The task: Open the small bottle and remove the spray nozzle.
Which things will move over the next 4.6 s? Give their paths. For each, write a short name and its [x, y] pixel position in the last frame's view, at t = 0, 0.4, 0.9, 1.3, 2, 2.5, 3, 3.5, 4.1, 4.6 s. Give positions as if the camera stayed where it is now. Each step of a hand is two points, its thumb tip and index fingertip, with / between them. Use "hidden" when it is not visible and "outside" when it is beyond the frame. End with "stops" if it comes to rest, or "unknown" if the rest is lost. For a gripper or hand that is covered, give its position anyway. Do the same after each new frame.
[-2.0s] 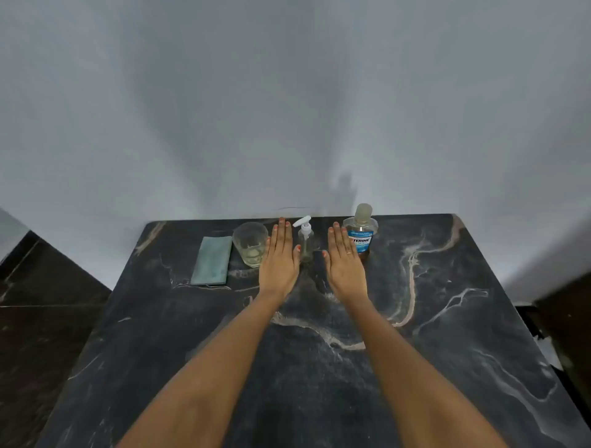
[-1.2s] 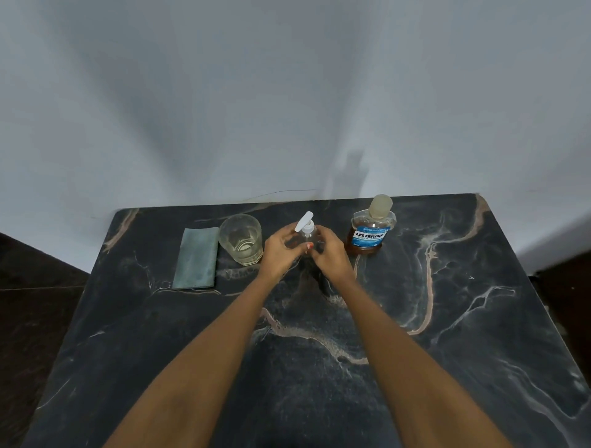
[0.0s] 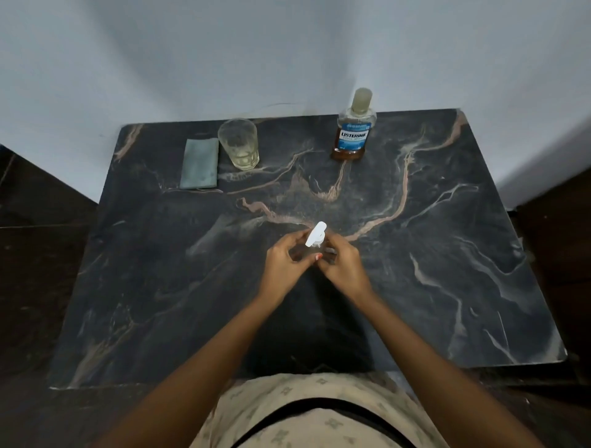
small clear bottle: [311, 253] [311, 271] [304, 271] stops
white pump nozzle with tube: [317, 236] [314, 256] [310, 257] [309, 258] [314, 256] [313, 253] [310, 255] [314, 258] [315, 253] [311, 252]
left hand: [318, 256]/[311, 231] [318, 274]/[310, 248] [313, 274]/[307, 250] [314, 274]/[309, 250] [312, 273]/[304, 248] [312, 274]/[305, 248] [309, 273]/[305, 254] [311, 276]/[305, 248] stops
right hand: [315, 257]/[315, 234] [313, 274]/[313, 250] [307, 276]/[310, 246] [308, 263]/[309, 252] [305, 269]/[314, 241] [306, 266]/[311, 239] [305, 266]/[310, 240] [311, 269]/[304, 242] [303, 266]/[311, 239] [309, 266]/[310, 244]

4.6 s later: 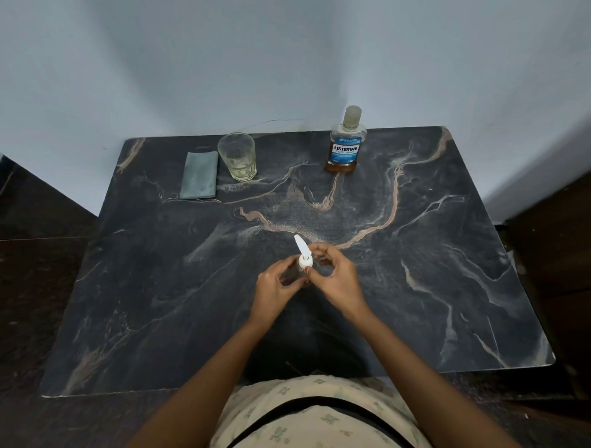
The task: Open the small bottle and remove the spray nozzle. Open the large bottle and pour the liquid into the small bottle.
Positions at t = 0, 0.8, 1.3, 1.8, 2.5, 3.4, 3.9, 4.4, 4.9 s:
white pump nozzle with tube: [305, 256] [329, 229] [387, 238] [406, 305] [402, 310] [397, 310] stops
large Listerine bottle: [345, 148] [345, 148] [345, 148] [345, 148] [345, 148] [345, 148] [345, 148] [346, 150] [357, 186]
translucent bottle cap: [352, 116] [352, 116] [352, 116] [352, 116] [352, 116] [352, 116] [352, 116] [353, 122] [369, 156]
left hand: [306, 280]/[302, 253] [308, 282]/[301, 255] [308, 282]/[300, 255] [309, 280]/[300, 255] [307, 284]/[297, 254] [291, 238]/[286, 222] [328, 162]/[318, 142] [338, 148]/[338, 129] [351, 183]/[349, 163]
right hand: [304, 270]/[304, 248] [320, 239]/[328, 222] [380, 236]/[398, 224] [405, 299]/[422, 296] [402, 302]/[417, 303] [353, 236]/[362, 227] [346, 161]/[370, 138] [353, 151]/[360, 129] [366, 189]/[375, 162]

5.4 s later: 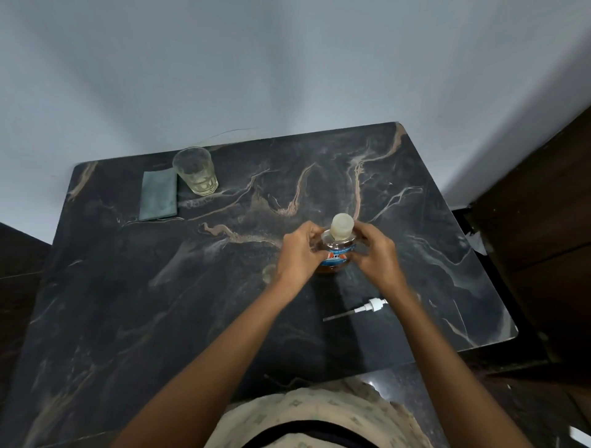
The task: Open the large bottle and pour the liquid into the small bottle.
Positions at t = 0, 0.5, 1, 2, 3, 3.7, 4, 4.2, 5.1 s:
large Listerine bottle: [336, 250] [336, 266] [336, 267] [334, 267] [336, 266] stops
translucent bottle cap: [342, 225] [342, 250] [344, 252] [347, 255] [356, 247] [393, 263] [394, 268] stops
left hand: [328, 253]/[322, 236] [327, 274]/[321, 254] [341, 272]/[331, 247] [337, 272]/[327, 249] [336, 273]/[329, 247] [336, 271]/[324, 244] [336, 272]/[324, 244] [336, 271]/[324, 244] [327, 269]/[315, 237]
right hand: [344, 253]/[348, 223] [343, 274]/[346, 245] [330, 255]/[337, 235] [343, 256]/[326, 243] [347, 251]/[335, 233] [386, 268]/[392, 256] [384, 271]/[395, 259] [381, 275]/[396, 253] [326, 280]/[334, 251]

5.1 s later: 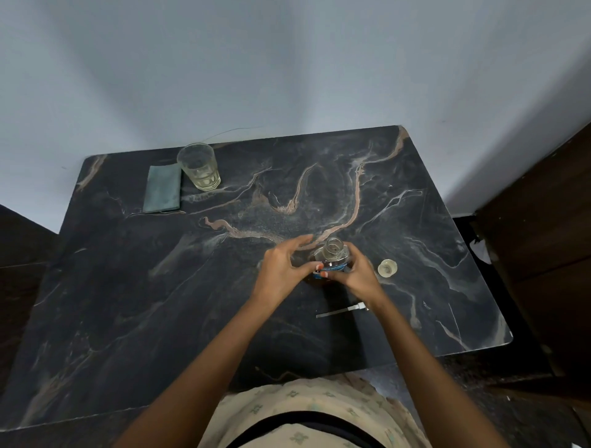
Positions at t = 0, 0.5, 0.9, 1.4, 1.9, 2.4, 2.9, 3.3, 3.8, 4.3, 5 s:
small clear bottle: [266, 271] [266, 271] [265, 272] [273, 253] [272, 245] [273, 241] stops
large Listerine bottle: [331, 260] [330, 261] [325, 259] [333, 226] [332, 204] [335, 188] [337, 181] [338, 178] [339, 174] [339, 171] [344, 170]
left hand: [320, 264]/[310, 233] [275, 291]/[263, 251] [275, 284]/[267, 258] [291, 262]/[281, 230] [290, 256]/[277, 221] [291, 250]/[277, 215] [291, 248]/[276, 212] [291, 248]/[276, 212] [291, 249]/[278, 214] stops
right hand: [320, 276]/[329, 248] [321, 276]/[328, 248] [316, 276]/[327, 247] [318, 240]/[326, 209] [327, 210]/[322, 186] [326, 194]/[321, 175] [332, 189]/[321, 170] [333, 187]/[319, 170] [333, 182]/[320, 165] [332, 176]/[319, 164] [332, 177]/[323, 163]

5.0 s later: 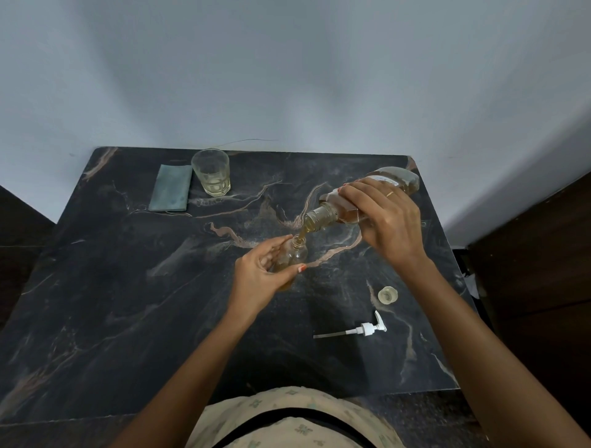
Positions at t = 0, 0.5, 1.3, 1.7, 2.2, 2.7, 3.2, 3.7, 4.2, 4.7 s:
small clear bottle: [291, 259] [291, 259] [291, 261] [292, 259] [293, 259] [295, 258] [297, 257] [301, 259] [293, 271] [291, 284]
large Listerine bottle: [364, 197] [365, 196] [366, 196] [367, 195] [368, 194] [369, 195] [369, 197] [360, 216] [353, 252] [354, 274]
left hand: [302, 270]/[293, 236] [303, 271]/[294, 238] [304, 272]/[296, 238] [304, 270]/[296, 238] [306, 270]/[297, 236] [307, 270]/[298, 236] [310, 269]/[300, 236] [313, 271]/[305, 239] [306, 285]/[298, 255] [301, 299]/[294, 272]
right hand: [351, 202]/[345, 188] [355, 200]/[344, 189] [354, 201]/[346, 187] [355, 199]/[347, 186] [354, 199]/[347, 185] [355, 203]/[348, 187] [357, 203]/[347, 190] [354, 219]/[344, 204] [336, 267]/[351, 236] [339, 288]/[351, 262]

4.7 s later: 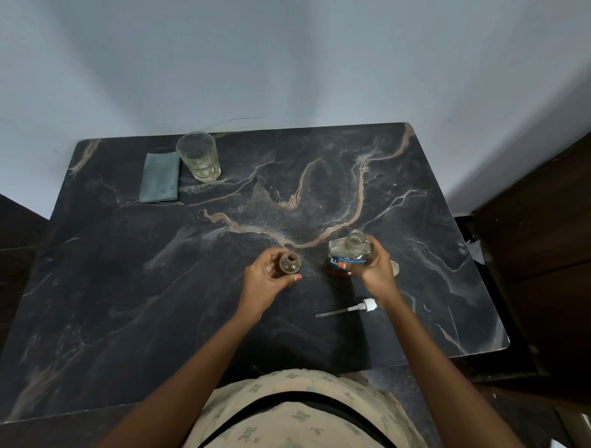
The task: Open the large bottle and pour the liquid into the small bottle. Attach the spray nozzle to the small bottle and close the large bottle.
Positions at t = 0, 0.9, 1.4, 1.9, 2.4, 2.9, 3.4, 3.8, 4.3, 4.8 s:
white pump nozzle with tube: [365, 306] [365, 306] [367, 306] [369, 282] [316, 235] [287, 254] [286, 258] [288, 257] stops
right hand: [337, 267]/[349, 239] [383, 293]/[384, 285] [369, 294]/[385, 298] [367, 272]/[388, 261] [316, 235]/[331, 213] [290, 261]/[297, 234] [281, 269]/[289, 250] [284, 269]/[291, 253] [291, 268]/[291, 253] [293, 268]/[285, 249]

